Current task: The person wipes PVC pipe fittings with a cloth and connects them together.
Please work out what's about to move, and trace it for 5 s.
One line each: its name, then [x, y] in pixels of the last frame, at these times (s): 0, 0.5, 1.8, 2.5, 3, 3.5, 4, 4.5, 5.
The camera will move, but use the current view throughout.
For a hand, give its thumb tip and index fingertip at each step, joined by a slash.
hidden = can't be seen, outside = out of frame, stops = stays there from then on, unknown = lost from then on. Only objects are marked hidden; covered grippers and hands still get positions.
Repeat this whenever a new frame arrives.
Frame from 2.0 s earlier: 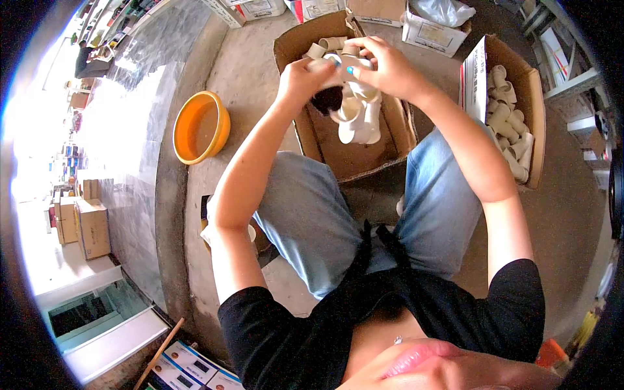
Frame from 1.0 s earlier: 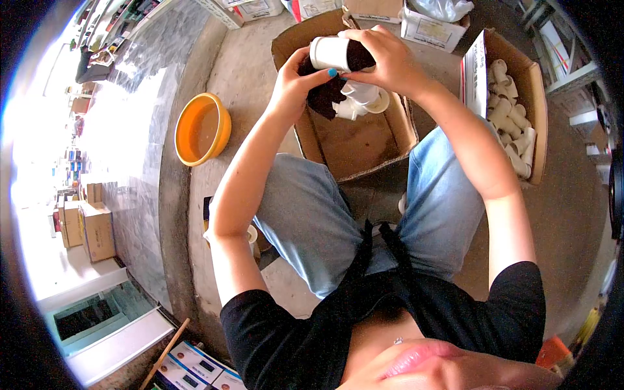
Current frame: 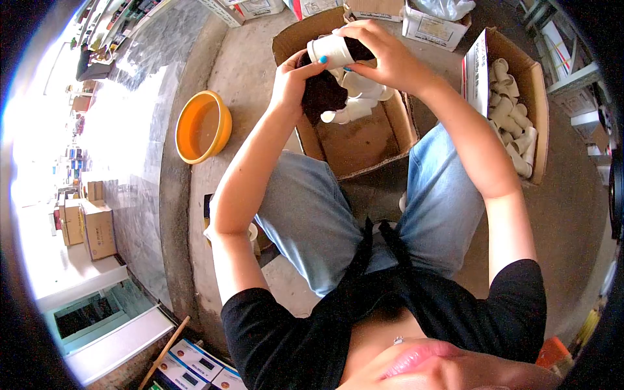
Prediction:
strung bunch of white PVC pipe fittings: [351, 82] [359, 99] [353, 87] [359, 101] [345, 84] [354, 92] [356, 85] [358, 80] [363, 79]
dark brown cloth: [323, 93] [328, 92] [322, 97] [326, 96] [313, 94] [319, 97] [323, 88] [307, 78] [297, 65]
left hand: [323, 61]/[323, 49] [345, 88]/[339, 62] [325, 63]/[325, 58] [344, 84]/[337, 65] [318, 59]/[319, 58] [331, 75]/[322, 62] [334, 75]/[326, 53] [287, 48]/[302, 44] [264, 43]/[280, 40]
right hand: [351, 66]/[338, 31] [356, 41]/[351, 56] [350, 74]/[345, 28] [356, 40]/[342, 53] [343, 78]/[335, 37] [349, 66]/[341, 55] [358, 41]/[345, 39] [357, 31]/[348, 41] [359, 28]/[348, 43]

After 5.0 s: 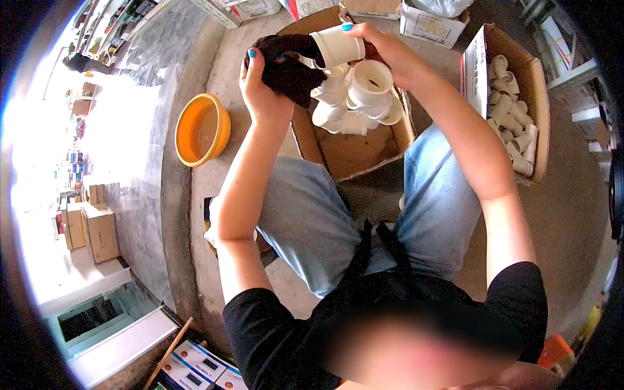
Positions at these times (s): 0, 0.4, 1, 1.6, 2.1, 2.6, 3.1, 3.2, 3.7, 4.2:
strung bunch of white PVC pipe fittings: [356, 82] [369, 77] [362, 103] [334, 88] [342, 84] [332, 86] [323, 74] [324, 76] [335, 70] [356, 80]
dark brown cloth: [288, 70] [277, 68] [340, 66] [292, 88] [298, 94] [298, 108] [292, 104] [293, 105] [288, 104] [284, 56]
left hand: [253, 50]/[270, 46] [239, 50]/[257, 42] [335, 74]/[330, 48] [294, 56]/[297, 58] [314, 67]/[301, 42] [309, 66]/[306, 62] [279, 59]/[290, 56] [279, 59]/[292, 57] [283, 66]/[278, 62] [287, 62]/[264, 39]
right hand: [349, 30]/[340, 46] [377, 23]/[365, 35] [354, 37]/[340, 51] [330, 81]/[327, 42] [339, 43]/[352, 43] [349, 36]/[351, 33] [336, 69]/[340, 41] [336, 68]/[340, 40] [341, 59]/[355, 31] [341, 49]/[356, 42]

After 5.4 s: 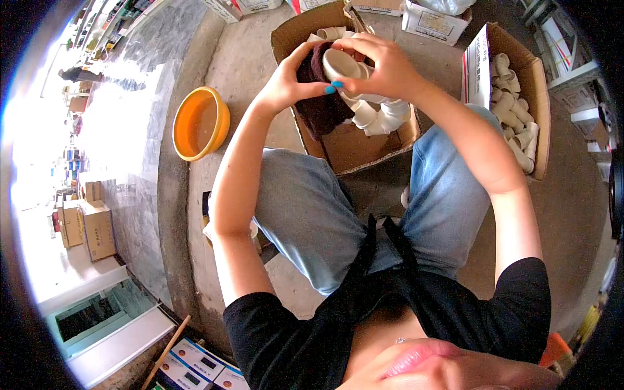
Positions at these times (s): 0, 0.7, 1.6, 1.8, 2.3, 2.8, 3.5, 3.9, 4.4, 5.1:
strung bunch of white PVC pipe fittings: [367, 94] [361, 57] [367, 59] [376, 71] [375, 86] [359, 66] [356, 59] [358, 55] [357, 59] [352, 93]
dark brown cloth: [320, 99] [287, 63] [282, 48] [350, 45] [341, 53] [309, 68] [296, 79] [307, 71] [301, 77] [311, 102]
left hand: [330, 90]/[327, 45] [264, 39]/[265, 44] [269, 37]/[252, 33] [348, 76]/[355, 39] [341, 68]/[340, 23] [291, 50]/[273, 21] [268, 58]/[268, 34] [338, 82]/[319, 53] [325, 82]/[316, 44] [336, 73]/[326, 53]
right hand: [339, 86]/[337, 44] [378, 6]/[372, 14] [376, 11]/[367, 28] [365, 18]/[357, 34] [344, 46]/[347, 32] [374, 21]/[354, 21] [375, 30]/[362, 21] [382, 31]/[380, 23] [405, 19]/[370, 7] [346, 81]/[334, 39]

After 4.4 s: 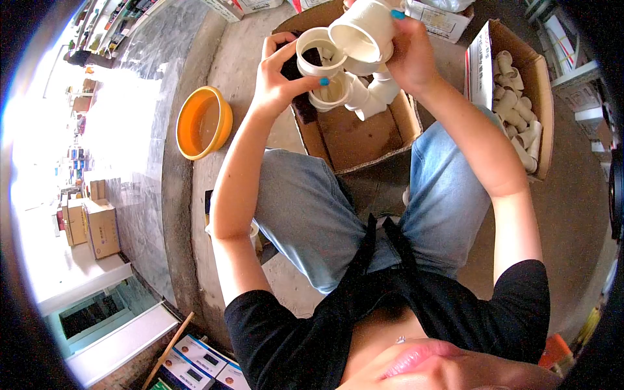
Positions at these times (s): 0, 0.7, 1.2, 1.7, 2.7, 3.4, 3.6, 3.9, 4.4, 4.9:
strung bunch of white PVC pipe fittings: [351, 58] [347, 93] [359, 79] [344, 65] [352, 70] [355, 60] [353, 55] [356, 55] [344, 79] [349, 89]
dark brown cloth: [296, 78] [306, 102] [317, 85] [280, 59] [289, 81] [295, 68] [284, 60] [289, 60] [277, 53] [301, 62]
left hand: [320, 82]/[311, 44] [329, 73]/[321, 53] [343, 99]/[328, 56] [317, 81]/[301, 45] [309, 81]/[283, 44] [326, 77]/[305, 49] [326, 74]/[296, 43] [334, 79]/[311, 45] [319, 88]/[301, 56] [335, 95]/[320, 62]
right hand: [398, 17]/[364, 6] [340, 81]/[327, 40] [346, 63]/[337, 25] [369, 60]/[353, 6] [345, 42]/[348, 25] [370, 18]/[360, 24] [387, 15]/[369, 13] [398, 20]/[375, 12] [382, 44]/[363, 14] [349, 66]/[348, 59]

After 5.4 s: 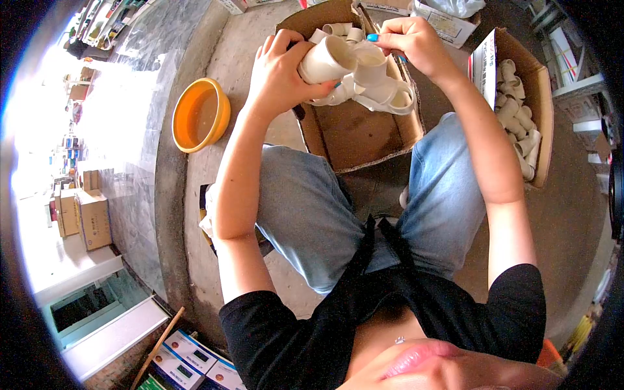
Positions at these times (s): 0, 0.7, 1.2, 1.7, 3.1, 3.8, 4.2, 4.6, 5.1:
strung bunch of white PVC pipe fittings: [357, 76] [348, 91] [348, 75] [368, 95] [361, 70] [378, 102] [377, 71] [379, 81] [377, 90]
dark brown cloth: [298, 109] [294, 117] [270, 54] [352, 39] [335, 74] [349, 79] [356, 86] [352, 75] [364, 90]
left hand: [330, 81]/[315, 49] [327, 83]/[314, 53] [267, 37]/[242, 37] [339, 62]/[345, 31] [342, 77]/[325, 29] [340, 81]/[348, 47] [364, 102]/[362, 57] [355, 90]/[351, 46] [352, 78]/[361, 58]
right hand: [376, 38]/[383, 52] [352, 81]/[332, 43] [353, 45]/[354, 48] [371, 20]/[355, 34] [354, 64]/[351, 25] [353, 77]/[353, 83] [369, 81]/[371, 72] [357, 80]/[365, 86] [370, 78]/[368, 79]

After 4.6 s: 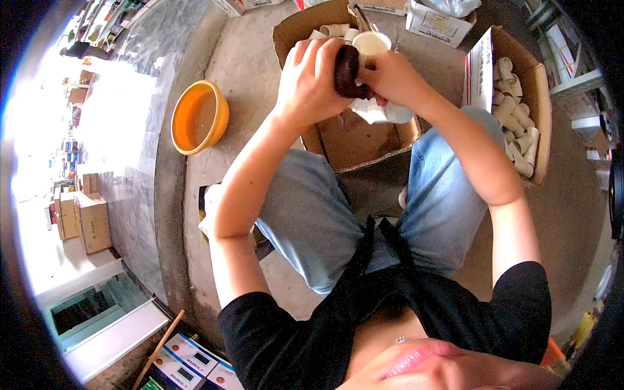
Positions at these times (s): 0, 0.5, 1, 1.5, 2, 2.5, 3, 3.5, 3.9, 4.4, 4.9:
strung bunch of white PVC pipe fittings: [374, 78] [372, 87] [371, 90] [351, 77] [377, 88] [365, 51] [373, 90] [370, 69] [354, 96] [356, 91] [371, 137]
dark brown cloth: [348, 72] [360, 87] [349, 100] [321, 71] [344, 91] [340, 91] [341, 71] [352, 91] [330, 79] [333, 84] [323, 121]
left hand: [351, 87]/[346, 44] [348, 76]/[356, 55] [357, 115]/[360, 62] [334, 81]/[316, 41] [351, 99]/[346, 55] [347, 98]/[358, 73] [347, 77]/[336, 51] [352, 103]/[355, 61] [341, 84]/[322, 48] [340, 88]/[322, 45] [308, 100]/[348, 83]
right hand: [354, 78]/[361, 84] [366, 76]/[364, 77] [372, 85]/[383, 81] [366, 50]/[356, 69] [352, 93]/[363, 96] [365, 85]/[370, 75] [351, 73]/[357, 75] [364, 86]/[375, 80] [358, 69]/[353, 52] [360, 79]/[347, 70] [360, 103]/[346, 95]

